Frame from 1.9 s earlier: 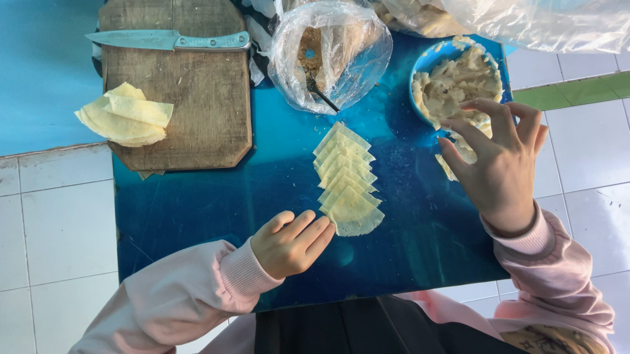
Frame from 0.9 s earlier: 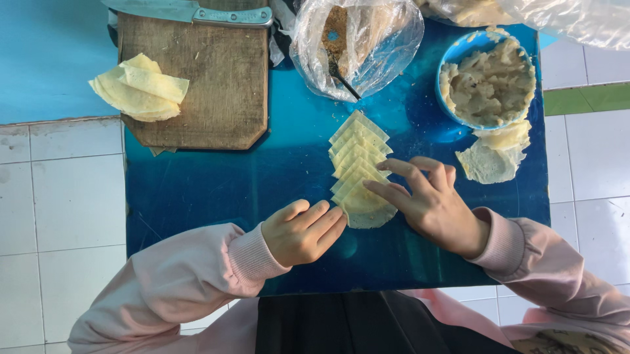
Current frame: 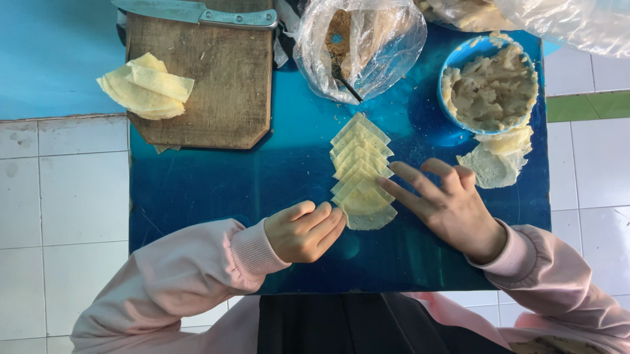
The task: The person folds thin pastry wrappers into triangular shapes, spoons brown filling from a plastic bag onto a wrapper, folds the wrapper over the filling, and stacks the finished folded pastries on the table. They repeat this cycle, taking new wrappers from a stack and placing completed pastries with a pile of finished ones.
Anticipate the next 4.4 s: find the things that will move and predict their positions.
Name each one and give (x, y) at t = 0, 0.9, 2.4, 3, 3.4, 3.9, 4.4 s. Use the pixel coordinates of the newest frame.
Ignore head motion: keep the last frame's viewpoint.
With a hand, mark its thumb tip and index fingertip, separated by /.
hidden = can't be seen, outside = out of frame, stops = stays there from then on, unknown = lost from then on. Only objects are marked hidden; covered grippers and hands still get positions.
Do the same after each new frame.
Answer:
small dark spoon: (345, 84) (345, 84) hidden (355, 37) (365, 51) (378, 195) (374, 209)
left hand: (333, 221)/(338, 213) (337, 221)/(344, 214) (335, 218)/(342, 216) (335, 216)/(342, 215) (335, 217)/(338, 214) (344, 214)/(334, 211) (347, 216)/(336, 213)
right hand: (414, 198)/(380, 176) (412, 197)/(379, 178) (377, 58)/(370, 42) (369, 47)/(366, 38) (386, 56)/(382, 45) (406, 207)/(396, 195) (402, 218)/(393, 208)

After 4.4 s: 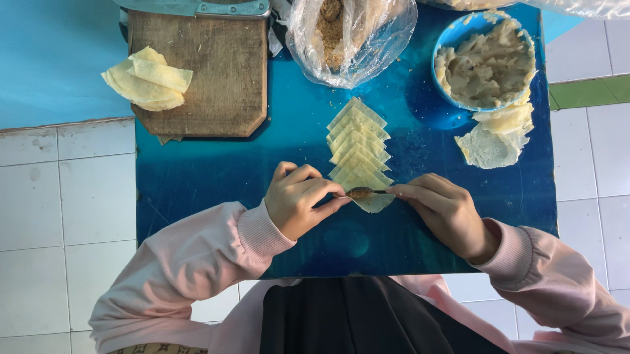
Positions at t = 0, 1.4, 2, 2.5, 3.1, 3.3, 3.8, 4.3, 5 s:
small dark spoon: (374, 193) (360, 43) (346, 37) stops
thin yellow pastry wrapper: (369, 196) (365, 195) (368, 189) (368, 186) (360, 183) (361, 183) stops
left hand: (348, 201)/(337, 197) (348, 205)/(348, 195) (350, 200)/(354, 190) (353, 202)/(353, 192) (351, 208)/(355, 192) (352, 209)/(355, 192) (354, 209)/(355, 193) (347, 201)/(360, 189) (362, 211)/(356, 195)
right hand: (402, 200)/(392, 190) (387, 51)/(387, 38) (402, 201)/(389, 183) (405, 200)/(387, 184) (380, 206)/(369, 185) (388, 208)/(372, 189) (398, 202)/(375, 189) (402, 199)/(377, 188) (385, 204)/(379, 189)

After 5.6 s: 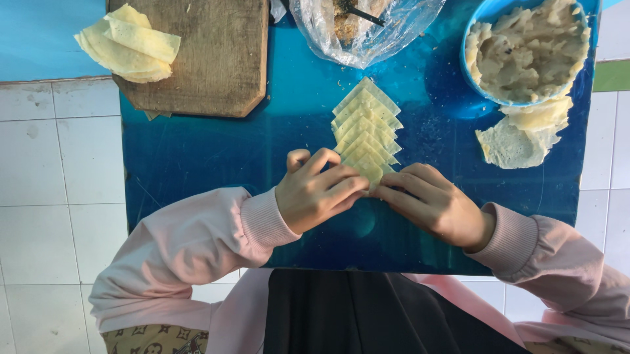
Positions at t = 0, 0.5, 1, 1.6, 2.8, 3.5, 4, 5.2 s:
left hand: (360, 190)/(361, 185) (350, 190)/(351, 184) (354, 193)/(352, 185) (356, 188)/(348, 184) (355, 190)/(347, 184) (355, 190)/(347, 185) (357, 189)/(352, 184) (356, 183)/(351, 175)
right hand: (391, 204)/(378, 187) (378, 204)/(376, 187) (379, 199)/(374, 186) (383, 193)/(374, 181) (380, 195)/(373, 183) (383, 188)/(383, 177) stops

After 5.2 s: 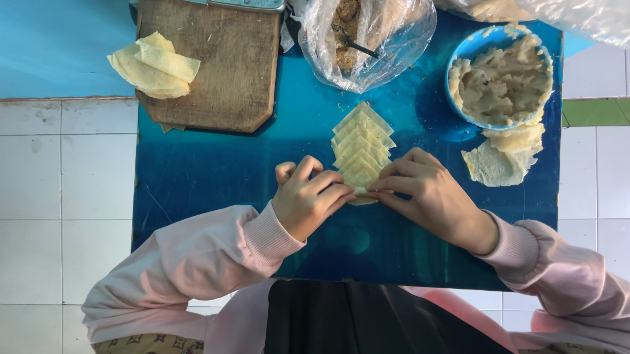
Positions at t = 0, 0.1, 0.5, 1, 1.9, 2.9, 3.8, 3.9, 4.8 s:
thin yellow pastry wrapper: (360, 189) (361, 188) (360, 184) (362, 179) (364, 169) (356, 149) hidden hidden hidden
left hand: (351, 196)/(347, 188) (351, 195)/(347, 188) (352, 186)/(347, 177) (357, 186)/(352, 180) (358, 175)/(356, 167) (337, 203)/(348, 188) (334, 191)/(341, 182) (336, 194)/(345, 184) (341, 187)/(338, 187)
right hand: (379, 199)/(375, 190) (378, 195)/(373, 185) (381, 192)/(369, 182) (378, 198)/(368, 177) (377, 181)/(372, 166) (367, 157)/(370, 142) (419, 29)/outside (397, 44)/(416, 10) (371, 46)/(365, 30)

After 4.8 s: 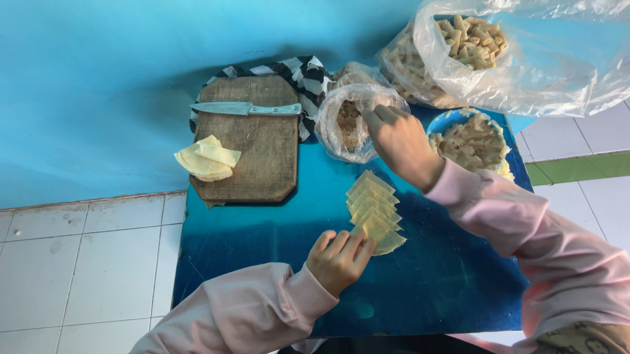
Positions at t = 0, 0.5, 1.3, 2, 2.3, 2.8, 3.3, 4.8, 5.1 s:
small dark spoon: (356, 127) (354, 125) (393, 187) (392, 231) (391, 232) (392, 231) (398, 232) (359, 132) (359, 132)
right hand: (374, 129)/(368, 120) (362, 132)/(358, 125) (419, 191)/(409, 188) (415, 242)/(407, 229) (422, 249)/(411, 232) (421, 247)/(410, 232) (423, 236)/(412, 228) (381, 168)/(380, 152) (414, 245)/(406, 230)

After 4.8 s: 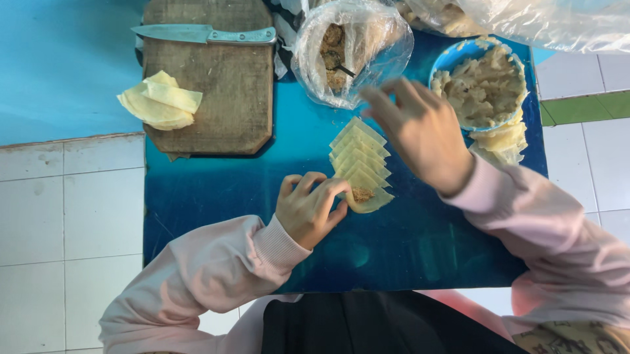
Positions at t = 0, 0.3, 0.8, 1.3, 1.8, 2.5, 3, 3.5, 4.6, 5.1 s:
left hand: (343, 199)/(344, 188) (348, 193)/(347, 192) (355, 200)/(362, 188) (353, 204)/(356, 195) (348, 207)/(353, 198) (350, 208)/(358, 198) (348, 210)/(352, 198) (356, 203)/(350, 203) (353, 199)/(347, 193) (351, 197)/(342, 190)
right hand: (369, 116)/(370, 95) (401, 205)/(394, 188) (408, 205)/(392, 190) (377, 204)/(371, 186) (379, 213)/(373, 197) (383, 213)/(368, 194) (391, 215)/(370, 206) (378, 205)/(376, 193) (375, 201)/(375, 189) (375, 198)/(377, 184)

